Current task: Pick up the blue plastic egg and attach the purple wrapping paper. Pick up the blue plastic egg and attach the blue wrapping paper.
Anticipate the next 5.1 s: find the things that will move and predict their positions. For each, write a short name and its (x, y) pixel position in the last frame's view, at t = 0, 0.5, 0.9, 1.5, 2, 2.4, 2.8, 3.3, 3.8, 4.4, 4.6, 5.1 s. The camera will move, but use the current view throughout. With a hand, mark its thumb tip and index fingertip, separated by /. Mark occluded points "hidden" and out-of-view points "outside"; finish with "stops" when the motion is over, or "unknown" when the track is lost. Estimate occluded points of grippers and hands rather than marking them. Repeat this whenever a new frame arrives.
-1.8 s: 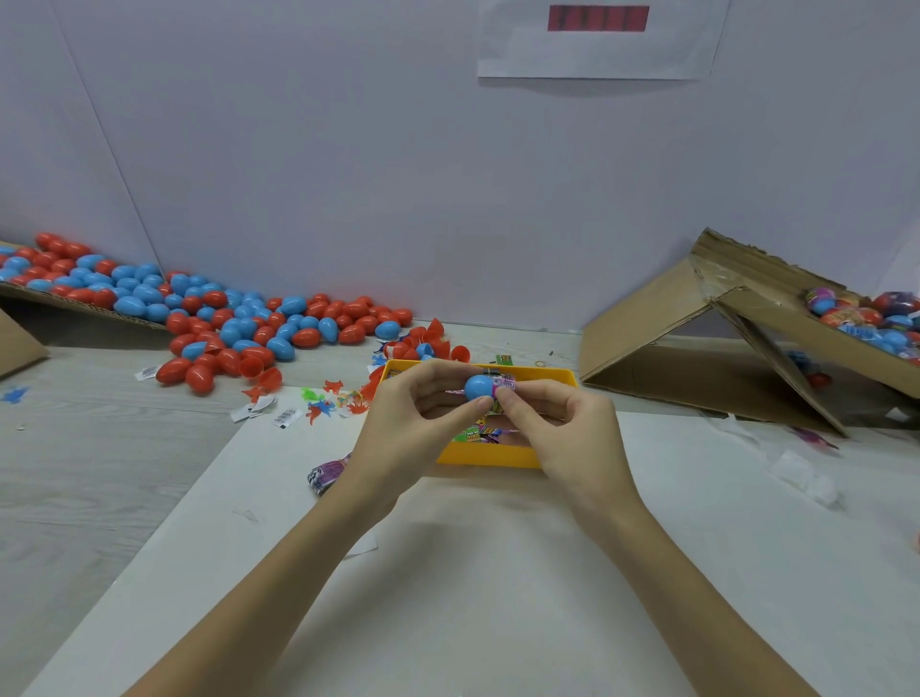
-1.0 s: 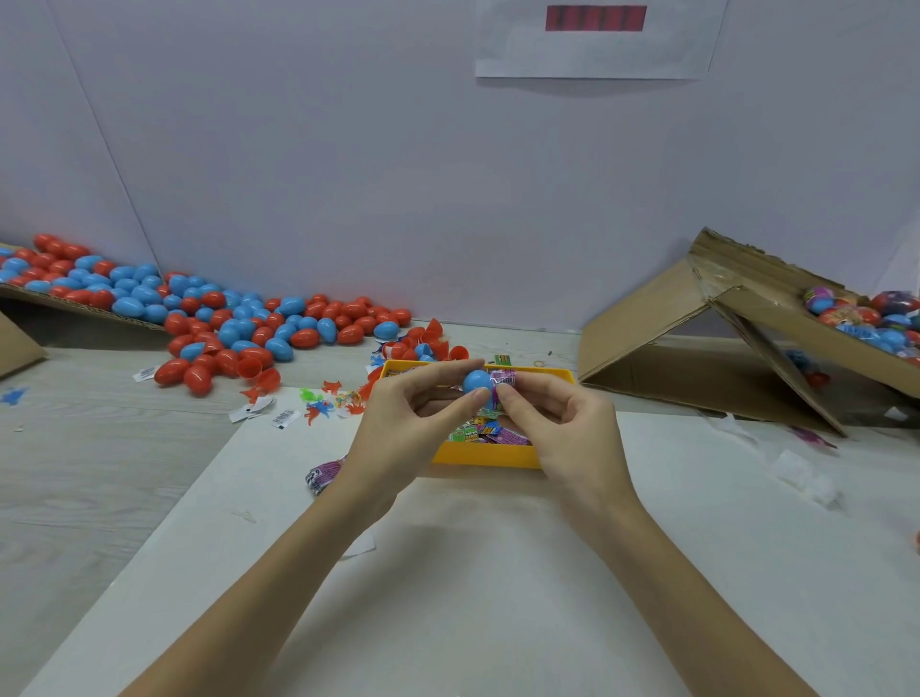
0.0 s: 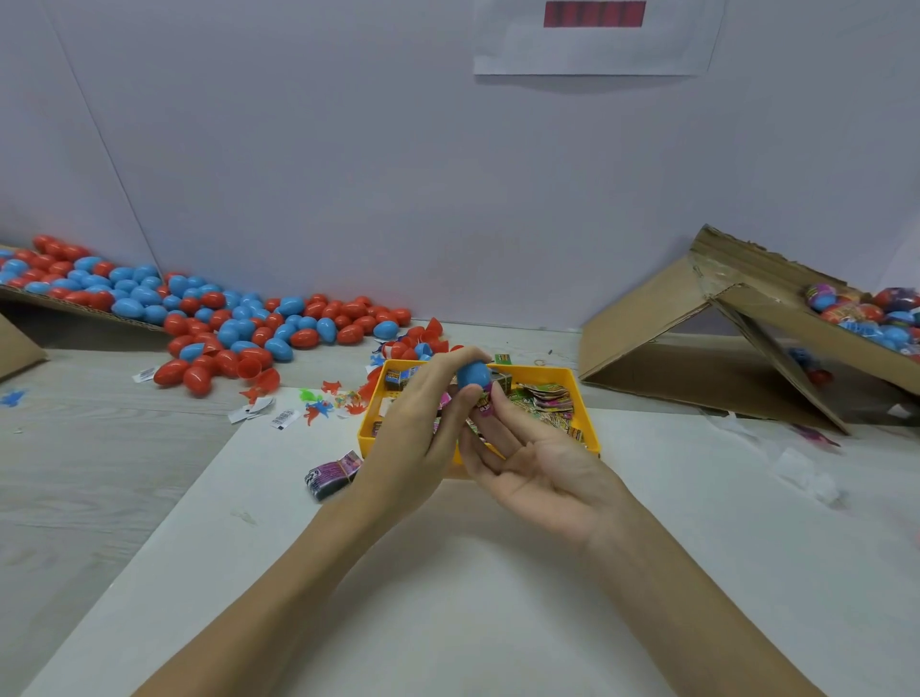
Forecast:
blue plastic egg: (474, 379) (483, 385) (485, 396) (496, 410) (502, 402) (508, 397) (605, 282) (816, 291) stops
purple wrapper sleeve: (482, 401) (482, 400) (485, 402) (487, 413) (506, 402) (511, 397) (601, 282) (814, 290) stops
blue plastic egg: (385, 329) (385, 329) (385, 329) (385, 329) (385, 329) (385, 329) (385, 329) (385, 329) (385, 329) (390, 326) (392, 325) (415, 299)
left hand: (474, 386)/(485, 359) (468, 382)/(482, 356) (468, 382)/(484, 364) (487, 422)/(500, 384) (494, 420)/(494, 380) (494, 422)/(503, 378) (493, 411)/(490, 373) (479, 425)/(479, 407) (398, 318)/(398, 317) (402, 328)/(402, 325) (393, 323)/(393, 322) (422, 313)/(431, 301)
right hand: (482, 388)/(462, 385) (482, 389)/(457, 394) (485, 386)/(456, 393) (476, 404)/(481, 394) (477, 401)/(501, 384) (487, 405)/(497, 379) (619, 275)/(600, 276) (549, 373)/(526, 372) stops

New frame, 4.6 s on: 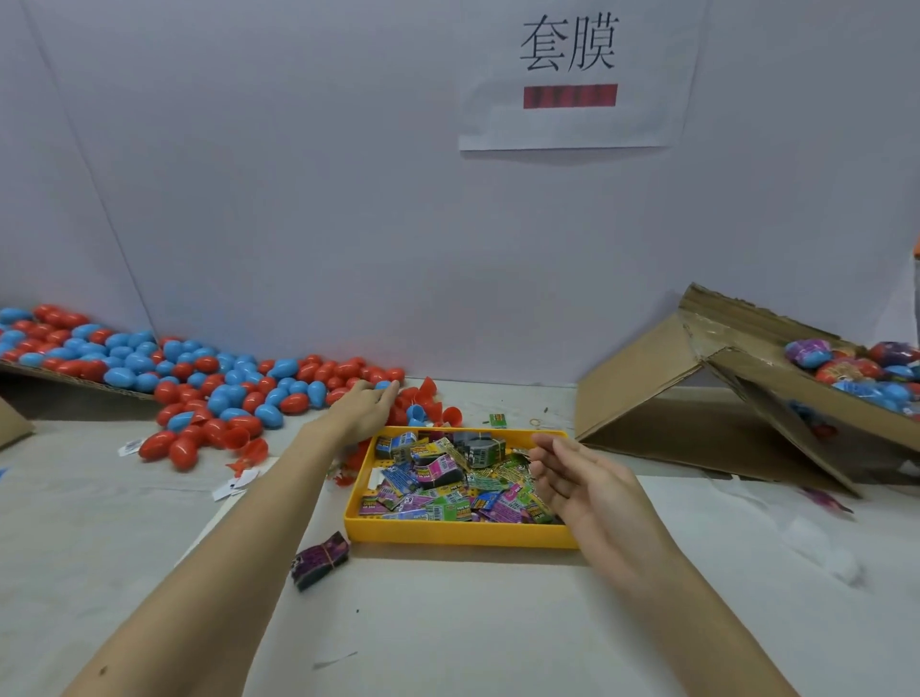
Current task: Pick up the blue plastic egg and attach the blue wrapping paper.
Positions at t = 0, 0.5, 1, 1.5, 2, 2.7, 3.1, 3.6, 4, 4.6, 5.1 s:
blue plastic egg: (384, 387) (404, 367) (465, 478) (466, 468) (474, 470) (435, 463) (453, 473) (459, 477) (464, 479) (471, 470) (475, 470)
blue wrapper sleeve: hidden hidden hidden hidden hidden (505, 492) (503, 489) (498, 480) (498, 480) (493, 469) (494, 471)
left hand: (385, 386)/(386, 383) (410, 382)/(420, 368) (477, 490)/(468, 467) (469, 476)/(476, 429) (473, 470)/(484, 445) (427, 450)/(437, 435) (465, 476)/(463, 447) (477, 488)/(470, 454) (478, 491)/(471, 455) (475, 481)/(466, 431) (476, 483)/(474, 445)
right hand: (551, 446)/(529, 443) (546, 445)/(522, 442) (479, 487)/(470, 450) (468, 490)/(481, 462) (482, 479)/(484, 440) (509, 485)/(501, 470) (510, 489)/(512, 478) (511, 475)/(508, 472) (507, 473)/(498, 474) (493, 481)/(497, 455) (496, 471)/(496, 455)

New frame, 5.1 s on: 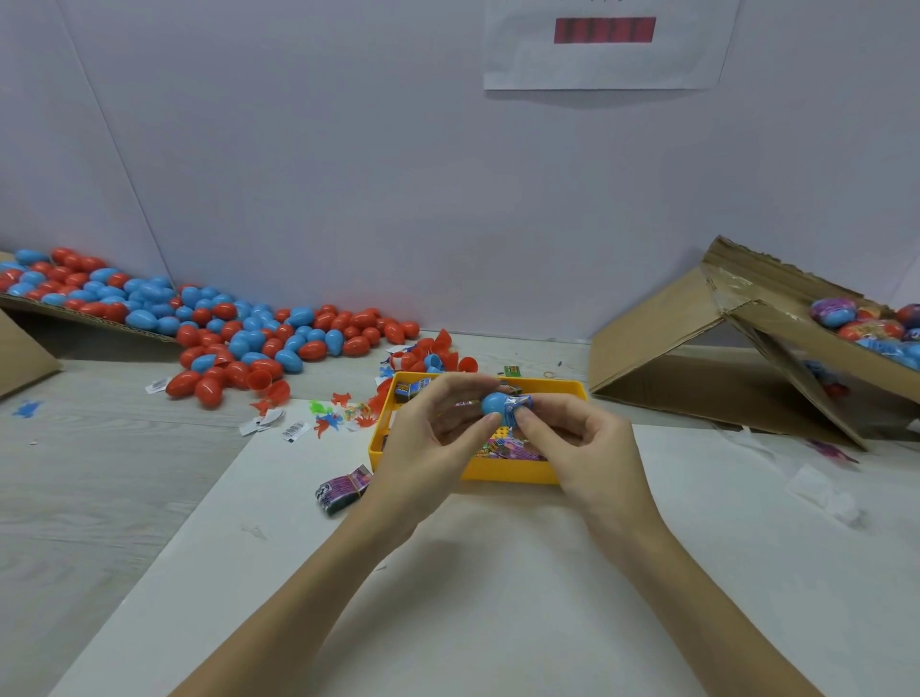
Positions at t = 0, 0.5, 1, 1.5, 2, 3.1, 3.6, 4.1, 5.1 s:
blue plastic egg: (499, 407) (503, 398) (505, 401) (498, 398) (502, 402) (504, 408) (510, 404) (510, 425) (505, 416)
left hand: (500, 419)/(498, 383) (507, 417)/(507, 355) (507, 421)/(505, 368) (498, 404)/(515, 374) (500, 400)/(519, 381) (505, 418)/(502, 389) (488, 419)/(489, 380) (522, 442)/(506, 395) (507, 433)/(503, 388)
right hand: (519, 408)/(519, 394) (522, 394)/(492, 393) (518, 399)/(491, 398) (505, 396)/(474, 397) (510, 392)/(479, 389) (517, 409)/(508, 382) (536, 400)/(513, 383) (535, 405)/(518, 402) (525, 400)/(511, 401)

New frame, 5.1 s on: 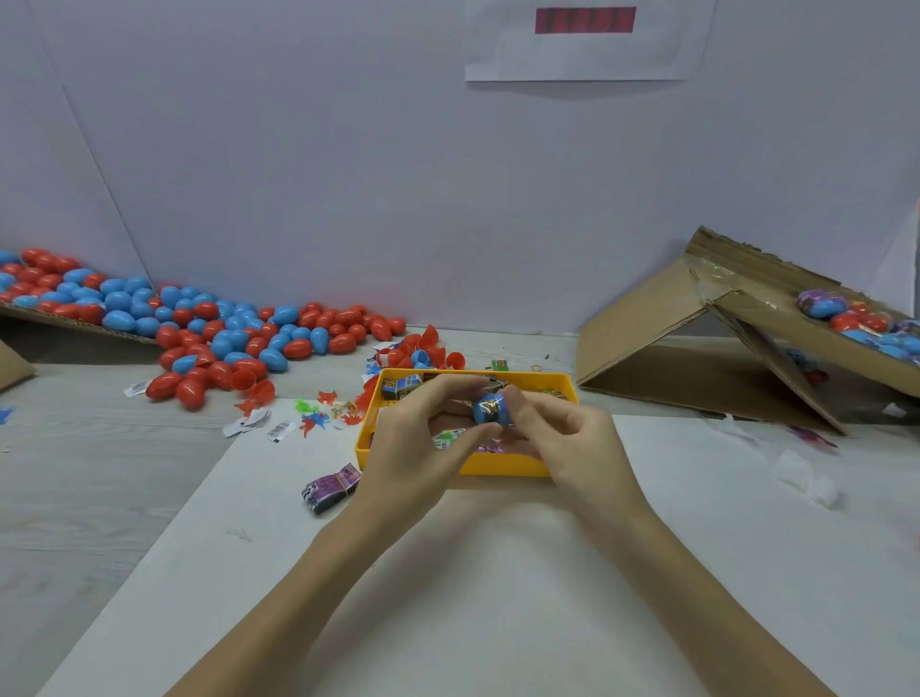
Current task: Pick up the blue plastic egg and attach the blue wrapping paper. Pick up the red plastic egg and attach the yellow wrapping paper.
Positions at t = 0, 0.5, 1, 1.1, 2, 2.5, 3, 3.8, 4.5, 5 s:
blue plastic egg: (492, 410) (534, 369) (830, 313) stops
blue wrapper sleeve: (492, 410) (536, 376) hidden hidden hidden hidden hidden hidden hidden hidden
red plastic egg: (342, 343) (342, 343) (342, 343) (342, 343) (417, 354) (463, 360) (491, 395) (492, 410) (477, 406) (467, 406)
left hand: (493, 427)/(489, 382) (449, 417)/(478, 396) (457, 428)/(473, 418) (458, 429)/(471, 417) (355, 347)/(357, 347) (475, 373)/(452, 355) (485, 390)/(488, 386) (508, 427)/(509, 393) (489, 415)/(487, 386) (481, 408)/(478, 377)
right hand: (511, 394)/(497, 395) (547, 367)/(529, 366) (595, 344)/(564, 339) (561, 371)/(534, 367) (557, 384)/(533, 376) (558, 384)/(534, 376) (485, 411)/(488, 375) (506, 402)/(501, 402) (491, 432)/(485, 454) (529, 418)/(513, 381)

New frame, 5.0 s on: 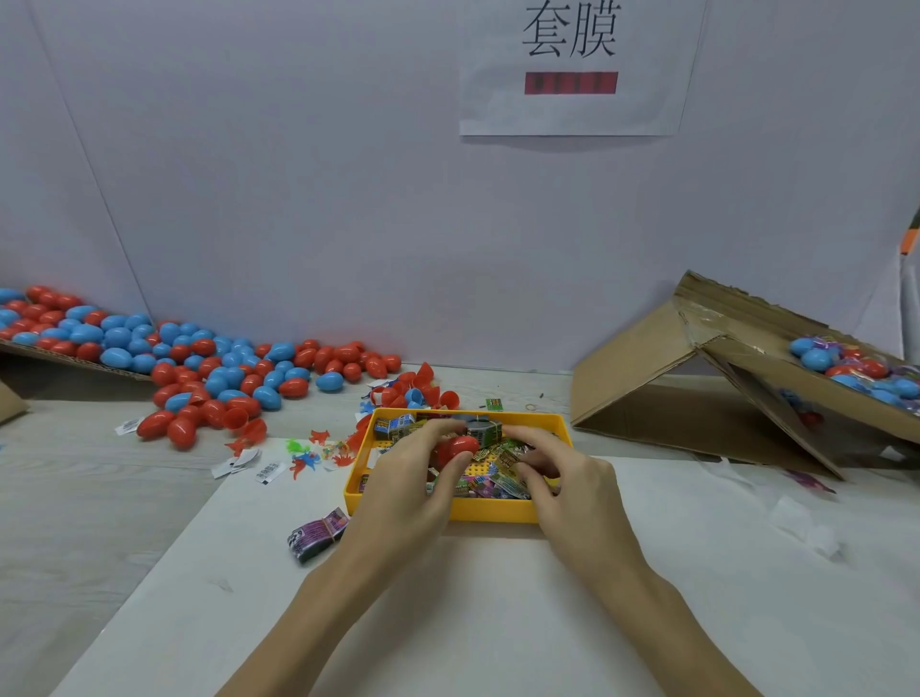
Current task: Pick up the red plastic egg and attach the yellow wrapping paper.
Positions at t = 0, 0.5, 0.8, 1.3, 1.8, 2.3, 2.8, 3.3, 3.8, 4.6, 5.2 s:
red plastic egg: (456, 451) (460, 455) (456, 445) (454, 446) (446, 443) (457, 459) (464, 468) (460, 470) (479, 449) (487, 453) (480, 445)
yellow wrapper sleeve: hidden hidden hidden hidden hidden (516, 457) (494, 458) (484, 452) (514, 450) (517, 454) (499, 446)
left hand: (471, 453)/(469, 420) (447, 430)/(472, 451) (447, 428)/(472, 429) (475, 451)/(475, 428) (468, 448)/(468, 421) (481, 474)/(488, 451) (492, 476)/(488, 465) (497, 468)/(490, 466) (486, 455)/(484, 424) (495, 466)/(493, 430) (494, 457)/(491, 427)
right hand: (520, 462)/(505, 424) (516, 461)/(511, 451) (526, 455)/(517, 448) (497, 463)/(488, 466) (521, 457)/(520, 434) (516, 449)/(529, 456) (526, 423)/(507, 449) (493, 450)/(489, 448) (524, 437)/(518, 436) (528, 433)/(516, 440) (518, 429)/(504, 439)

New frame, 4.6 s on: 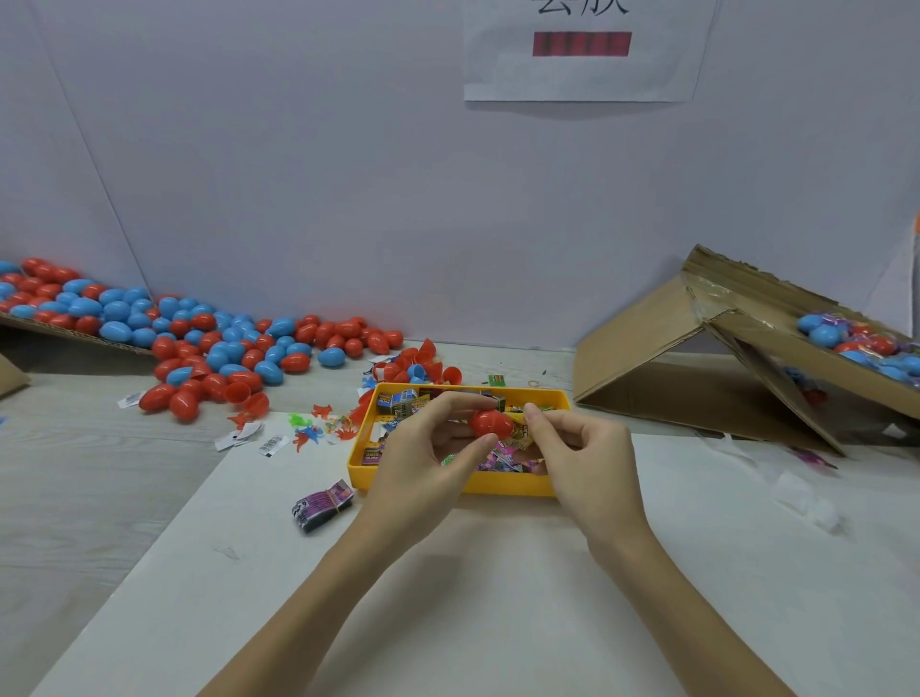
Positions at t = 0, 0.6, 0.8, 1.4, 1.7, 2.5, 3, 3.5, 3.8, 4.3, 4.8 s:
red plastic egg: (492, 425) (484, 418) (477, 416) (485, 412) (479, 415) (479, 411) (478, 414) (487, 412) (491, 402) (489, 405) (495, 417)
yellow wrapper sleeve: (520, 428) (503, 419) (494, 415) (507, 403) (497, 406) (499, 402) (498, 405) (506, 413) (499, 419) (495, 421) (495, 432)
left hand: (499, 438)/(497, 403) (498, 430)/(496, 399) (489, 419)/(484, 394) (495, 422)/(494, 385) (492, 424)/(481, 391) (489, 416)/(486, 389) (489, 417)/(487, 391) (497, 435)/(482, 375) (491, 421)/(500, 368) (481, 413)/(496, 374) (486, 421)/(501, 387)
right hand: (532, 406)/(520, 415) (522, 402)/(508, 412) (502, 414)/(499, 409) (514, 403)/(508, 389) (507, 410)/(505, 399) (510, 409)/(506, 394) (507, 409)/(503, 395) (512, 406)/(500, 398) (507, 405)/(489, 402) (496, 407)/(475, 406) (499, 409)/(477, 408)

